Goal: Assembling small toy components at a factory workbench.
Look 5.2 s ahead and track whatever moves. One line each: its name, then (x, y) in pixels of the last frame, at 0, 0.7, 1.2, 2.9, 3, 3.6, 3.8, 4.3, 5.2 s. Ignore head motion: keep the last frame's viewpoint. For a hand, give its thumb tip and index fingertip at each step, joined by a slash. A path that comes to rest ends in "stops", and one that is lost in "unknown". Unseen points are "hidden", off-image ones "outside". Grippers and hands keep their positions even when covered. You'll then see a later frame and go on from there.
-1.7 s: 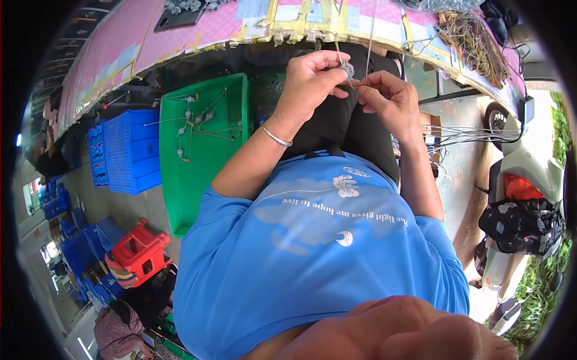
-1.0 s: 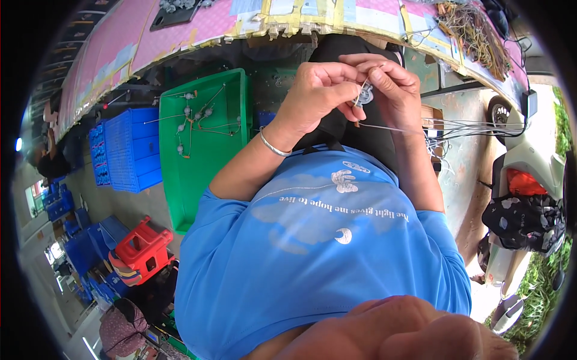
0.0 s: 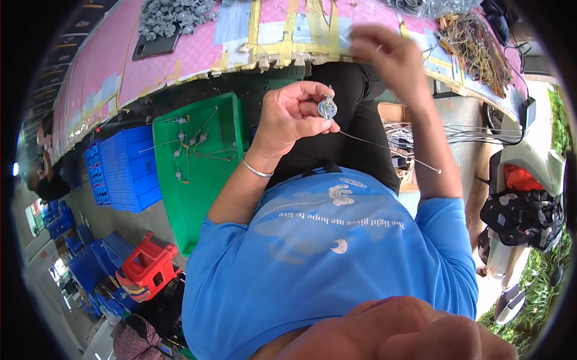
grey plastic housing: (327, 108) (333, 119) (342, 130) (345, 110) (345, 109) (347, 111) (345, 125) (328, 149) hidden
thin grey wire with orange component: (383, 147) (369, 138) (380, 146) (356, 131) (356, 133) (372, 110) (354, 174) (332, 189) hidden
grey plastic dome cap: hidden hidden hidden (348, 108) (348, 106) (349, 109) (347, 124) (329, 148) hidden
left hand: (325, 122)/(331, 93) (334, 133)/(337, 107) (342, 145)/(343, 117) (343, 121)/(345, 90) (345, 122)/(346, 90) (339, 119)/(333, 104) (338, 139)/(333, 128) (319, 156)/(319, 146) (206, 123)/(195, 110)
right hand: (357, 44)/(352, 37) (365, 3)/(367, 1) (363, 2)/outside (357, 106)/(343, 95) (358, 104)/(343, 95) (364, 115)/(358, 96) (355, 133)/(349, 111) (342, 152)/(333, 137) (403, 66)/(415, 62)

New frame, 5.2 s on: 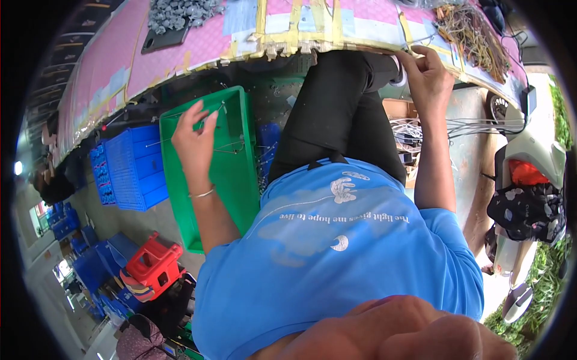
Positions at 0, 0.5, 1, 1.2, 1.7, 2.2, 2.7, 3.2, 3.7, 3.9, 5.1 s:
grey plastic housing: hidden hidden (288, 22) (340, 75) (345, 83) (362, 114) (361, 112) (349, 106) (346, 118) (344, 116) (340, 100)
thin grey wire with orange component: hidden (408, 54) (372, 65) (382, 58) (350, 106) (384, 118) (381, 106) (397, 110) (385, 120) (384, 128) (322, 73)
left hand: (213, 115)/(202, 102) outside (286, 25)/(289, 13) (340, 80)/(345, 63) (342, 83)/(348, 68) (360, 105)/(370, 100) (359, 109)/(362, 104) (350, 121)/(351, 93) (347, 131)/(350, 108) (345, 130)/(347, 106) (341, 108)/(344, 85)
right hand: (402, 55)/(414, 51) (395, 63)/(399, 61) (383, 74)/(378, 73) (374, 85)/(370, 84) (357, 111)/(357, 108) (370, 95)/(351, 85) (368, 85)/(354, 83) (346, 78)/(338, 76) outside outside (350, 103)/(348, 96)

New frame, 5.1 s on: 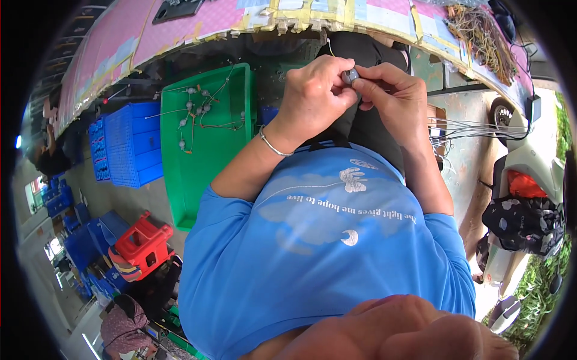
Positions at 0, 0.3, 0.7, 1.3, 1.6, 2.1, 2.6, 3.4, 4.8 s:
grey plastic housing: (347, 77) (360, 73) (363, 67) (355, 72) (349, 82) (302, 77) hidden hidden hidden
thin grey wire with orange component: (331, 49) (373, 91) (360, 36) (362, 106) (366, 129) (319, 108) hidden hidden hidden
grey plastic dome cap: (352, 76) (364, 70) (365, 64) (357, 71) (350, 80) (303, 76) hidden hidden hidden
grey plastic housing: hidden hidden hidden hidden hidden hidden hidden (293, 11) (347, 69)
thin grey wire with orange component: hidden hidden hidden hidden hidden hidden hidden (410, 7) (381, 51)
left hand: (347, 86)/(352, 62) (355, 82)/(362, 54) (368, 88)/(365, 50) (352, 83)/(344, 73) (343, 91)/(342, 79) (296, 87)/(293, 77) (218, 12)/outside (283, 7)/(295, 0) (348, 73)/(348, 58)
right hand: (357, 81)/(355, 74) (375, 69)/(367, 61) (374, 61)/(359, 54) (379, 66)/(369, 57) (360, 89)/(356, 74) (328, 69)/(318, 66) (333, 73)/(324, 68) (413, 23)/(416, 21) (356, 74)/(356, 73)

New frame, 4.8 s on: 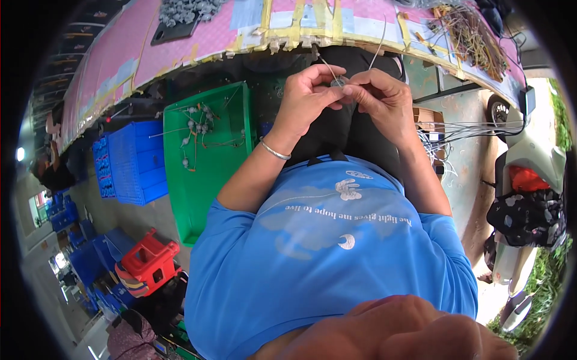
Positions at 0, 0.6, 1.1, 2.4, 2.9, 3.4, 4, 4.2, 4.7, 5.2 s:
grey plastic housing: (340, 84) (323, 75) (352, 109) (329, 94) (322, 94) (333, 90) (340, 95) (339, 91) (349, 90) (354, 83)
thin grey wire with orange component: (371, 63) (334, 97) (347, 116) (357, 86) (348, 81) (365, 109) (352, 86) (348, 79) (338, 63) (358, 56)
grey plastic dome cap: hidden hidden hidden hidden hidden (346, 78) (347, 92) (345, 89) (352, 87) (356, 79)
left hand: (341, 87)/(341, 72) (316, 72)/(325, 64) (347, 98)/(355, 94) (330, 105)/(330, 82) (325, 107)/(325, 81) (335, 103)/(334, 73) (342, 106)/(341, 80) (341, 102)/(342, 81) (344, 101)/(352, 80) (356, 100)/(349, 64)
right hand: (349, 88)/(349, 87) (346, 106)/(342, 98) (353, 83)/(341, 79) outside (374, 13)/(376, 12) (358, 84)/(355, 69) (357, 100)/(354, 89) (354, 97)/(351, 88) (360, 92)/(354, 83) (364, 78)/(352, 71)

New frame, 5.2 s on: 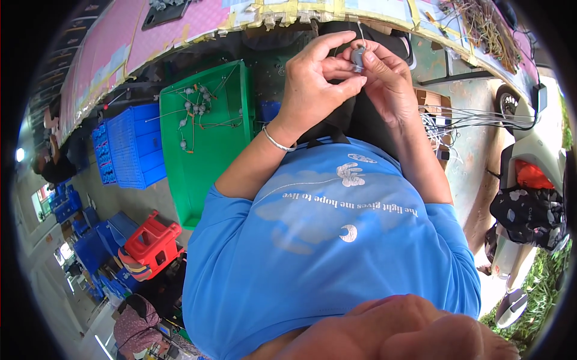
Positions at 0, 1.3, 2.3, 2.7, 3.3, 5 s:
grey plastic housing: (357, 60) (315, 76) hidden hidden hidden hidden
thin grey wire with orange component: (362, 32) (342, 67) hidden hidden hidden hidden
grey plastic dome cap: (360, 57) (316, 74) hidden hidden hidden hidden
grey plastic housing: hidden hidden hidden hidden (248, 6) (347, 55)
left hand: (359, 79)/(352, 40) (311, 84)/(310, 70) (192, 73)/(179, 66) outside (237, 3)/outside (342, 52)/(348, 40)
right hand: (368, 55)/(355, 47) (362, 51)/(350, 46) (332, 70)/(323, 67) (393, 54)/(389, 48) (419, 23)/(423, 22) (366, 80)/(357, 77)

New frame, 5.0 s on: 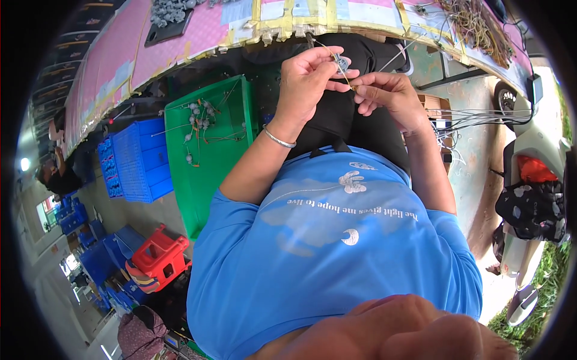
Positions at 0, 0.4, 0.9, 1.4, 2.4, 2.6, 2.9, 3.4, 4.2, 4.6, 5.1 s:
grey plastic housing: (342, 65) (344, 59) (379, 82) (376, 78) (330, 119) (347, 128) (337, 105) (313, 66) (336, 68) (352, 67) (349, 67)
thin grey wire with orange component: (353, 88) (357, 86) (375, 67) (384, 63) (325, 94) (341, 102) (358, 92) (347, 73) (326, 42) (337, 37) hidden
grey plastic dome cap: hidden hidden hidden hidden hidden hidden hidden (321, 55) (341, 66) (354, 64) (351, 65)
left hand: (337, 62)/(342, 51) (340, 53)/(348, 49) (375, 72)/(383, 71) (371, 64)/(381, 63) (328, 136)/(334, 104) (344, 142)/(351, 115) (338, 119)/(341, 94) (320, 79)/(310, 54) (335, 81)/(337, 54) (355, 83)/(353, 50) (346, 80)/(336, 63)
right hand: (362, 89)/(353, 86) (362, 86)/(354, 85) (392, 55)/(382, 50) (394, 53)/(387, 50) outside outside outside (333, 60)/(327, 47) (349, 70)/(344, 63) (363, 59)/(345, 55) (368, 58)/(359, 51)

